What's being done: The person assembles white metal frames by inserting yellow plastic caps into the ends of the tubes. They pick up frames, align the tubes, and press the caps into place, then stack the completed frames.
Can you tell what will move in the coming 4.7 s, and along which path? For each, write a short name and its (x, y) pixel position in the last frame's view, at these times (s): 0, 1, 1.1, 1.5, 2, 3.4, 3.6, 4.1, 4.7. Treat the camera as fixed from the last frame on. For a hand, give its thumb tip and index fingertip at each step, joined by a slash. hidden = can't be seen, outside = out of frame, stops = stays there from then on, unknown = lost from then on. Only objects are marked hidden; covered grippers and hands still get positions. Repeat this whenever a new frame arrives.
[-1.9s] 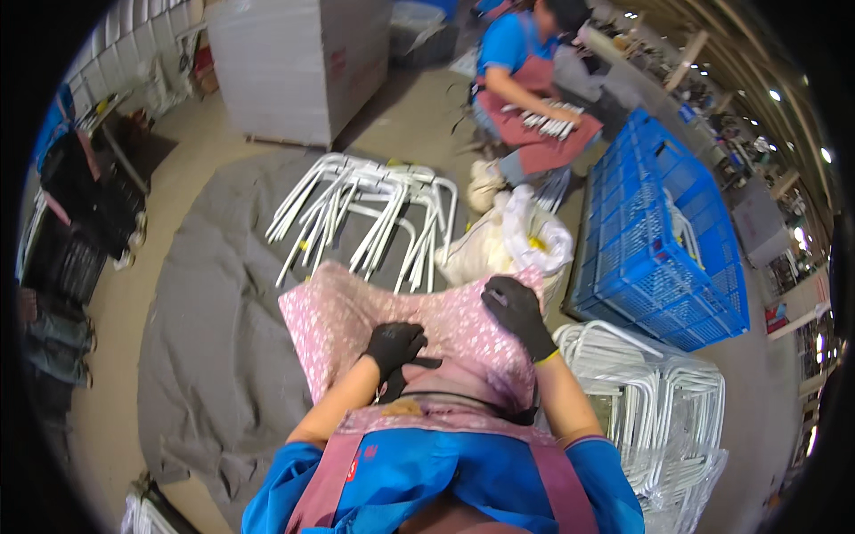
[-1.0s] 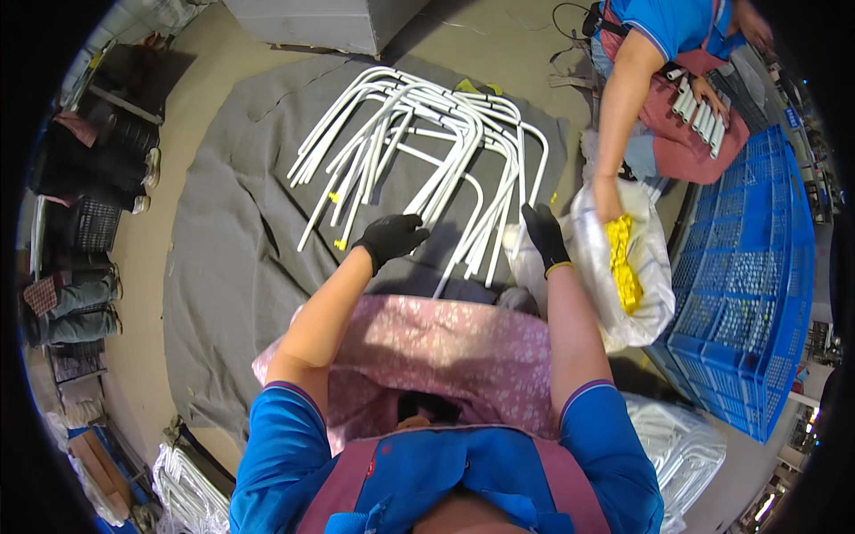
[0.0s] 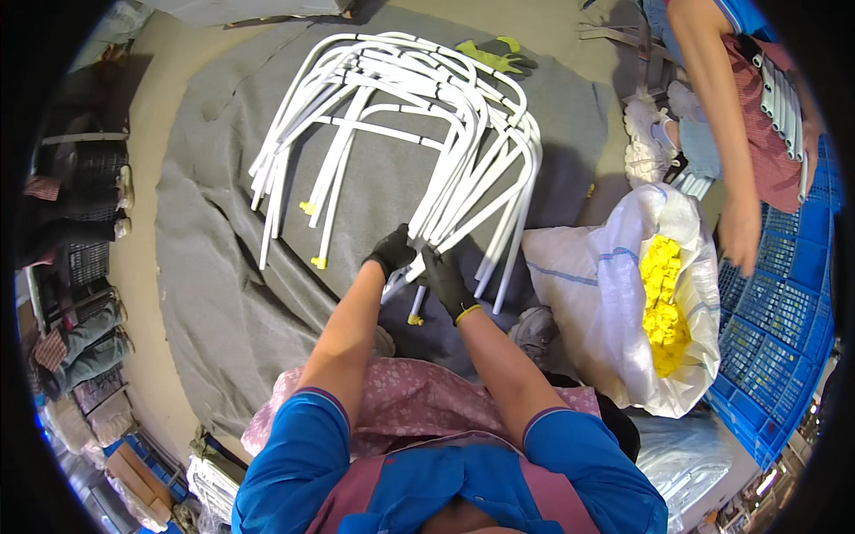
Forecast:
bunch of white U-shaped tube frames: (407, 107) (388, 109) (389, 108) (384, 111) (354, 132) outside (218, 528) (236, 514) outside
left hand: (412, 253)/(406, 228) (457, 157)/(460, 151) (460, 157)/(464, 151) (433, 138)/(456, 139) (365, 150)/(397, 131) unknown
right hand: (422, 250)/(426, 244) (486, 135)/(501, 125) (475, 130)/(494, 120) (471, 157)/(485, 162) (422, 240)/(420, 191) outside outside (396, 528)/(402, 498) outside

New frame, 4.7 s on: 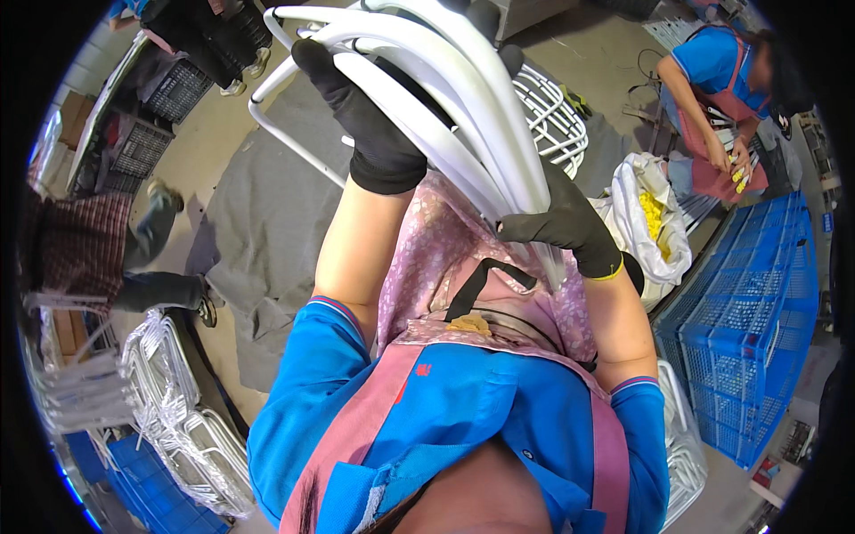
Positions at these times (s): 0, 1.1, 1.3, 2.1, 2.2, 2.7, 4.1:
bunch of white U-shaped tube frames: (427, 100) (358, 120) (366, 120) (396, 153) (402, 147) (444, 160) (399, 303)
single white U-shaped tube frame: hidden (438, 126) (445, 77) (457, 6) outside (447, 81) hidden
left hand: (287, 55)/outside (232, 57)/outside (229, 46)/outside (238, 113)/(291, 46) (245, 109)/(308, 41) (327, 108)/(378, 57) (285, 284)/(328, 245)
right hand: (497, 242)/(484, 157) (480, 141)/(489, 139) (491, 77)/(499, 76) (592, 32)/(569, 14) (610, 12)/outside (389, 178)/(404, 51) (439, 349)/(418, 329)

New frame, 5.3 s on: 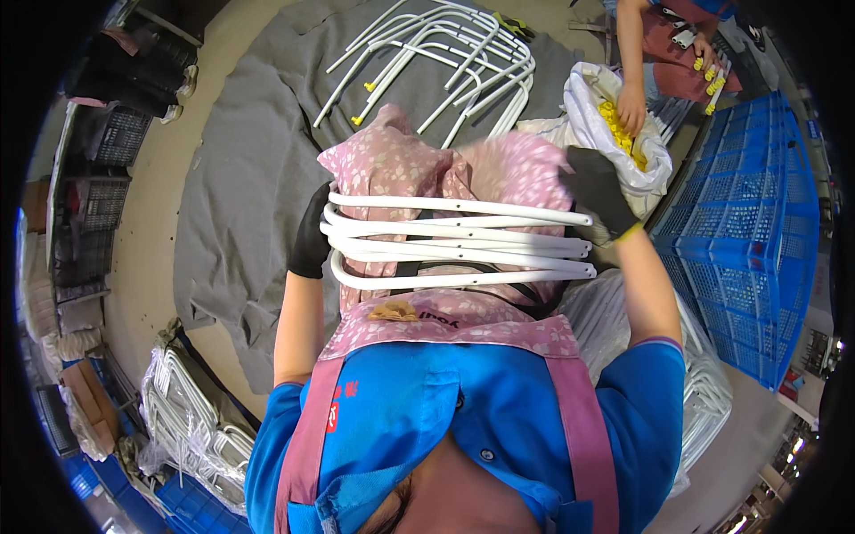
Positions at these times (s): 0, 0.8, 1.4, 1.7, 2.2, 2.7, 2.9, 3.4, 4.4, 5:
bunch of white U-shaped tube frames: (448, 243) (441, 251) (478, 240) (483, 224) (475, 226) (472, 234) (469, 237) (474, 240) (477, 235) (472, 230)
yellow plastic cap: hidden hidden hidden (592, 139) (596, 175) (584, 189) (580, 189) (571, 193) (566, 204) (574, 191)
left hand: (329, 205)/(334, 182) (305, 189)/(331, 182) (480, 239)/(481, 208) (473, 214)/(482, 189) (479, 205)/(479, 190) (483, 201)/(477, 192) (481, 213)/(476, 198) (474, 216)/(472, 199) (472, 218)/(471, 203) (471, 241)/(479, 216)
right hand: (561, 176)/(569, 162) (534, 189)/(545, 167) (606, 132)/(602, 131) (585, 136)/(588, 135) (595, 180)/(595, 165) (584, 190)/(583, 179) (564, 201)/(567, 192) (567, 146)/(546, 195) (592, 151)/(592, 150) (633, 177)/(625, 164)

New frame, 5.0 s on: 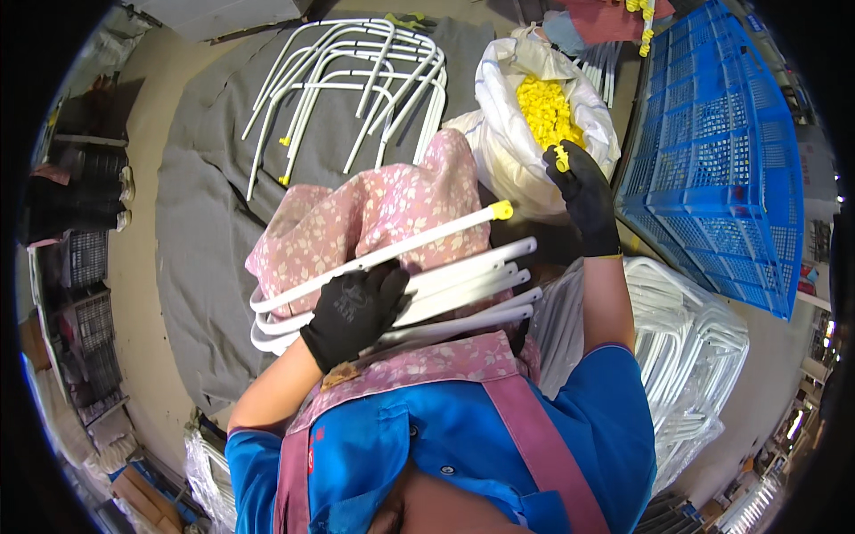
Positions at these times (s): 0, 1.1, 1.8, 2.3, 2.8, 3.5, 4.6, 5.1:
bunch of white U-shaped tube frames: (401, 291) (401, 286) (389, 281) (402, 275) (402, 271) (403, 279) (392, 283) (391, 286)
yellow plastic cap: (501, 210) (494, 202) (494, 206) (492, 198) (488, 196) (488, 188) stops
yellow plastic cap: (561, 159) (528, 216) (516, 227) (507, 234) (503, 206) stops
yellow plastic cap: hidden hidden hidden hidden hidden (575, 170) (511, 246) (494, 261)
left hand: (403, 303)/(404, 274) (391, 288)/(390, 260) (398, 295)/(397, 265) (393, 288)/(404, 261) (402, 266)/(397, 220) (402, 302)/(407, 275) stops
right hand: (572, 160)/(561, 145) (519, 234)/(507, 213) (489, 267)/(480, 267) (549, 130)/(545, 130) (528, 149)/(526, 152) (586, 171)/(577, 164) (507, 256)/(503, 235) (487, 271)/(485, 251)

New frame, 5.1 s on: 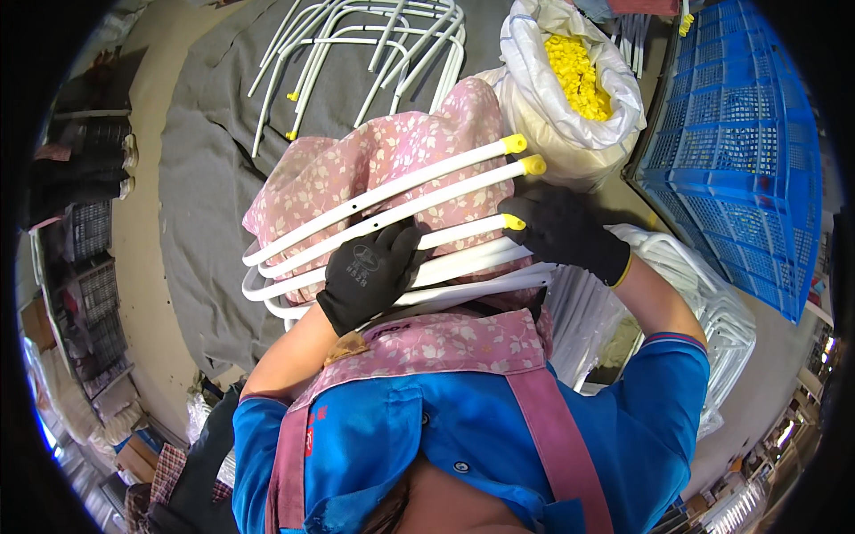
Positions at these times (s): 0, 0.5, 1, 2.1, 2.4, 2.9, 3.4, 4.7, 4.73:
yellow plastic cap: (514, 143) (510, 150) (505, 159) (505, 152) (507, 148) (512, 146) (512, 147) (522, 159) (520, 158)
yellow plastic cap: (513, 222) (517, 208) (514, 212) (512, 199) (512, 191) (518, 184) (518, 184) (521, 192) (520, 191)
yellow plastic cap: hidden hidden hidden hidden (588, 113) (554, 181) (553, 202) (561, 215) (560, 214)
left hand: (415, 256)/(417, 231) (423, 255)/(432, 232) (426, 263)/(436, 248) (425, 269)/(436, 233) (427, 262)/(432, 228) (414, 254)/(420, 225) (412, 264)/(412, 233) (458, 259)/(467, 227) (459, 257)/(467, 226)
right hand: (506, 232)/(505, 210) (582, 144)/(577, 142) (560, 116)/(560, 119) (559, 117)/(556, 110) (597, 109)/(591, 103) (560, 189)/(557, 160) (554, 215)/(541, 189) (560, 91)/(558, 80) (558, 97)/(557, 85)

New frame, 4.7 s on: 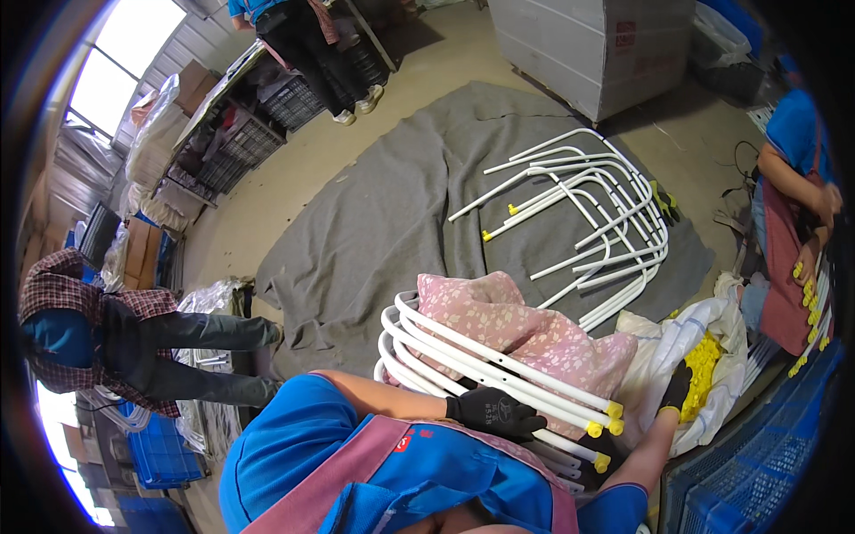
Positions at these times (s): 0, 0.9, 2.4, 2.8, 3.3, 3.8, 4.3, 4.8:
bunch of white U-shaped tube frames: (488, 384) (487, 383) (499, 399) (498, 398) (502, 391) (503, 391) (493, 383) (493, 379)
yellow plastic cap: (593, 429) (597, 423) (592, 420) (591, 420) (586, 418) (579, 418) (587, 431) (591, 426)
yellow plastic cap: (601, 462) (610, 449) (606, 444) (606, 443) (599, 447) (597, 441) (606, 449) (613, 445)
yellow plastic cap: hidden (703, 428) (577, 464) (575, 462) (545, 471) (555, 464) (573, 468) (594, 449)
left hand: (518, 434)/(543, 421) (517, 441)/(546, 423) (491, 433)/(504, 421) (488, 432)/(502, 417) (476, 434)/(490, 418) (496, 438)/(518, 429) (506, 445)/(535, 438) (533, 438)/(553, 432)
right hand: (673, 372)/(680, 361) (698, 431)/(705, 422) (590, 450)/(574, 449) (587, 445)/(565, 450) (522, 461)/(507, 463) (617, 470)/(615, 446) (682, 381)/(687, 372) (681, 385)/(687, 381)

